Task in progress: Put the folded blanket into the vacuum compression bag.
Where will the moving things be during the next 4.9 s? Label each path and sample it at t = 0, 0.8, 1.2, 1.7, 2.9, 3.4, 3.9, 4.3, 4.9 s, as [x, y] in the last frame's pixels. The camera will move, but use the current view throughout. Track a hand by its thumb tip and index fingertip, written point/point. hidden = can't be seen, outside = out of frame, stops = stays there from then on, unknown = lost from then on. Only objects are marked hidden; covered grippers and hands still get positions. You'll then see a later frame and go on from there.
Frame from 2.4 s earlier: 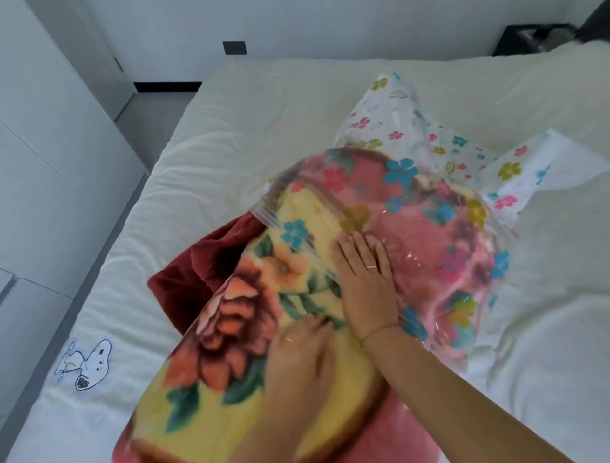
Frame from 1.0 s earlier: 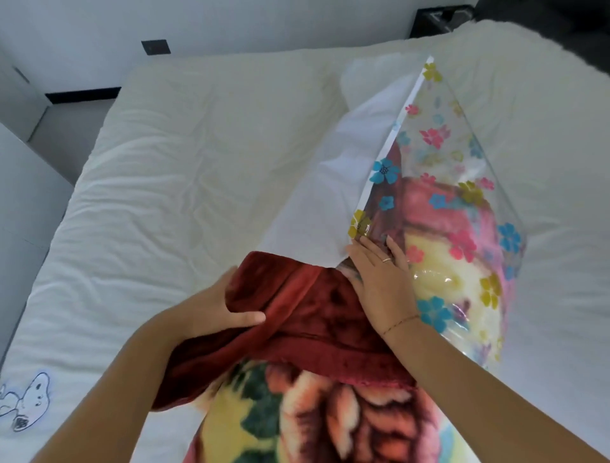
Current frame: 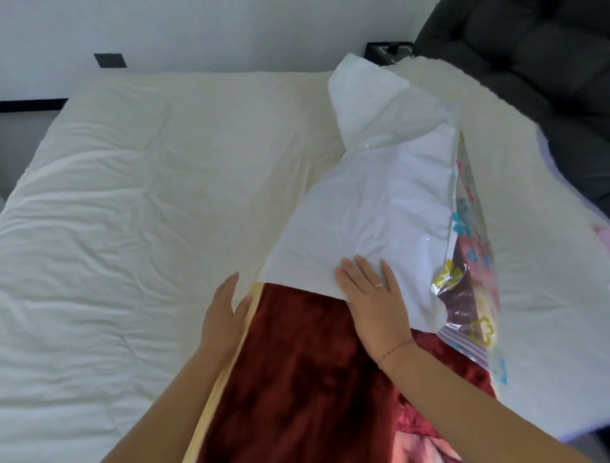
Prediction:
folded floral fleece blanket: [343, 363] [361, 374] [332, 455] [390, 420] [504, 378] [582, 376] [561, 373] [551, 363] [504, 371]
flower-printed vacuum compression bag: [396, 205] [394, 203] [333, 233] [373, 218] [469, 213] [533, 200] [513, 223] [500, 230] [463, 240]
left hand: [249, 296]/[238, 273] [248, 323]/[265, 293] [212, 438]/[223, 392] [360, 408]/[335, 365] [408, 342]/[403, 324] [487, 362]/[480, 336] [473, 417]/[470, 393] [460, 402]/[437, 367] [478, 390]/[456, 355]
right hand: [355, 298]/[340, 272] [393, 359]/[364, 325] [393, 400]/[357, 377] [486, 383]/[460, 339] [568, 380]/[562, 338] outside/[604, 329] outside [557, 391]/[553, 344] [564, 407]/[557, 340]

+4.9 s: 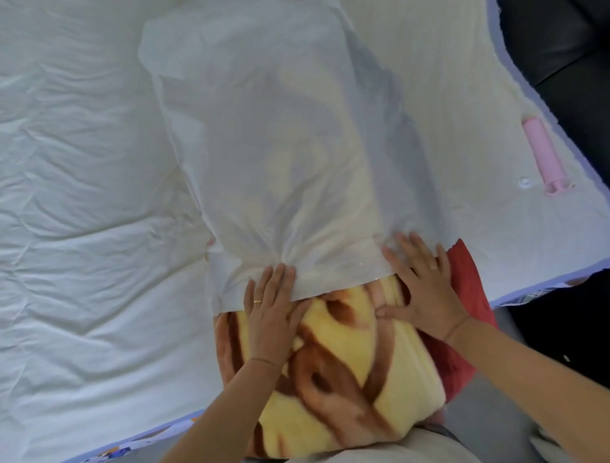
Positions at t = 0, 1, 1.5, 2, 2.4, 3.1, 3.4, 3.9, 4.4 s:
folded floral fleece blanket: [329, 277] [312, 279] [218, 307] [242, 310] [248, 293] [42, 325] [52, 320] [70, 339] [85, 342]
flower-printed vacuum compression bag: [295, 148] [284, 151] [180, 162] [211, 166] [220, 152] outside outside [3, 221] [29, 241]
left hand: [302, 295]/[289, 266] [268, 298]/[229, 274] [183, 318]/[154, 269] [242, 314]/[212, 268] [227, 300]/[198, 261] outside [50, 315]/outside [30, 384]/outside outside
right hand: [376, 303]/[384, 244] [351, 260]/[359, 247] [209, 352]/[221, 318] [341, 343]/[349, 340] [356, 273]/[334, 282] [43, 324]/[40, 287] [80, 265]/[82, 255] [88, 382]/[98, 386] [106, 378]/[111, 360]

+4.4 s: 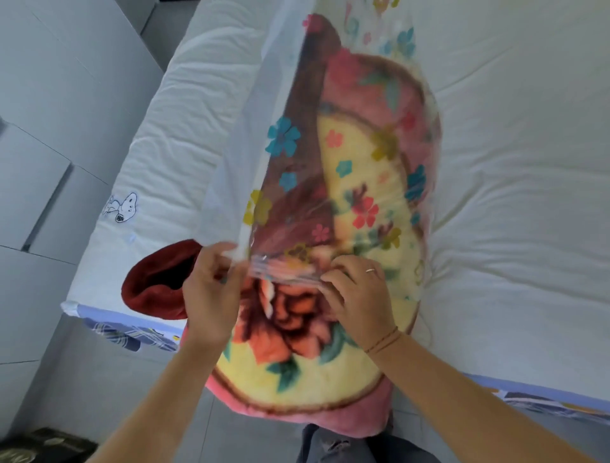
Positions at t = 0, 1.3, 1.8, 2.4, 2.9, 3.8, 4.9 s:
folded floral fleece blanket: [324, 243] [218, 213] [155, 185] [168, 199] [175, 208] [79, 163] [107, 185]
flower-printed vacuum compression bag: [329, 143] [228, 104] [167, 89] [184, 117] [195, 139] [102, 73] [128, 128]
left hand: [244, 259]/[238, 249] [197, 230]/[189, 198] [140, 187]/[131, 140] [130, 217]/[144, 194] [130, 257]/[142, 237] [108, 184]/[95, 129] [74, 232]/[80, 210]
right hand: [323, 281]/[330, 269] [258, 251]/[319, 226] [138, 200]/[191, 171] [221, 252]/[225, 253] [214, 290]/[233, 288] [68, 207]/[110, 186] [140, 258]/[166, 233]

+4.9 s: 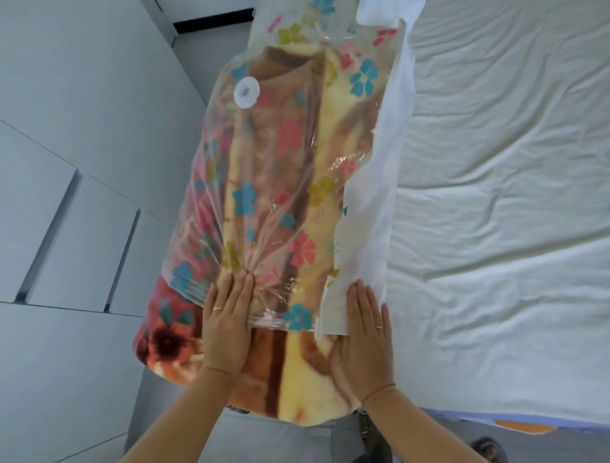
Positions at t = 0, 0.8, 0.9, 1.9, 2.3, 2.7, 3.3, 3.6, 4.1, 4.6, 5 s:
folded floral fleece blanket: [276, 239] [300, 240] [309, 244] [429, 253] [541, 279] [512, 294] [571, 314] [588, 326] [579, 305] outside outside
flower-printed vacuum compression bag: [300, 167] [330, 156] [342, 158] [441, 164] [545, 154] [534, 166] [561, 187] [577, 212] [560, 203] outside outside
left hand: [243, 301]/[245, 273] [191, 251]/[167, 248] [222, 257]/[204, 251] [344, 283]/[331, 284] [425, 313]/[401, 289] [388, 308]/[365, 301] [373, 338]/[372, 325] [409, 348]/[376, 332] [377, 317]/[358, 287] [508, 327]/[484, 286] outside
right hand: [341, 326]/[356, 289] [297, 311]/[309, 271] [311, 310]/[324, 273] [421, 295]/[437, 265] [476, 329]/[491, 265] [502, 339]/[512, 288] [464, 324]/[471, 310] [505, 392]/[497, 367] [520, 382]/[515, 368] outside outside

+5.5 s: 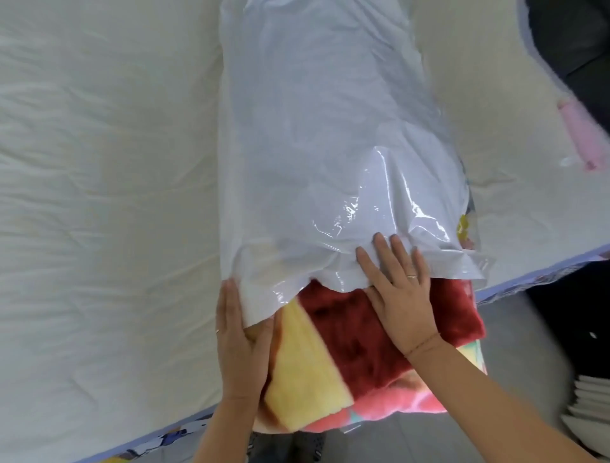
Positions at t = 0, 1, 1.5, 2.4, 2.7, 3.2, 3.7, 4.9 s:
folded floral fleece blanket: [348, 239] [343, 272] [323, 194] [327, 244] [319, 245] [317, 216] [312, 226] [299, 215]
flower-printed vacuum compression bag: [338, 143] [331, 218] [321, 70] [323, 144] [324, 147] [322, 141] [317, 148] [296, 150]
left hand: [263, 312]/[232, 278] [247, 376]/[254, 359] [244, 187]/[225, 192] [257, 246]/[285, 221] [259, 255]/[288, 226] [287, 201]/[309, 175] [246, 285]/[238, 231] [202, 283]/[193, 237]
right hand: [369, 276]/[365, 245] [457, 330]/[449, 324] [391, 160]/[378, 173] [247, 366]/[305, 308] [222, 298]/[310, 266] [272, 179]/[286, 170] [379, 293]/[448, 285] [386, 289]/[410, 236]

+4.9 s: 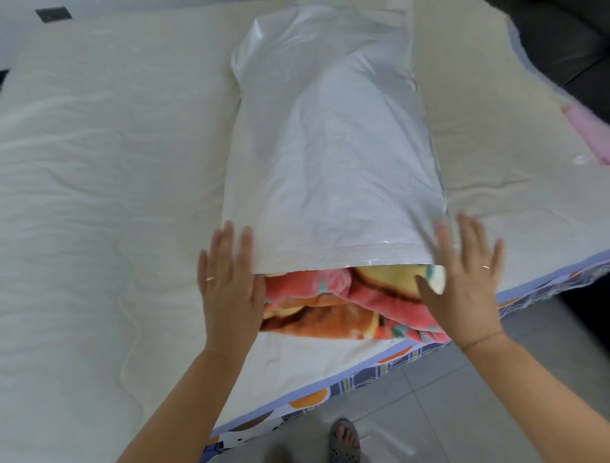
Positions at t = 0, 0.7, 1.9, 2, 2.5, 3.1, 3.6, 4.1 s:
folded floral fleece blanket: [334, 205] [353, 217] [368, 174] [381, 127] outside outside outside outside
flower-printed vacuum compression bag: [329, 148] [349, 172] [351, 109] [365, 73] outside outside outside outside
left hand: [251, 270]/[244, 227] [327, 275]/[338, 246] [374, 164]/[370, 144] [399, 150]/[380, 95] outside outside outside outside
right hand: [418, 274]/[436, 219] [396, 334]/[376, 341] [410, 173]/[378, 179] [425, 121]/[387, 139] outside/[385, 17] [362, 13]/[359, 36] outside outside

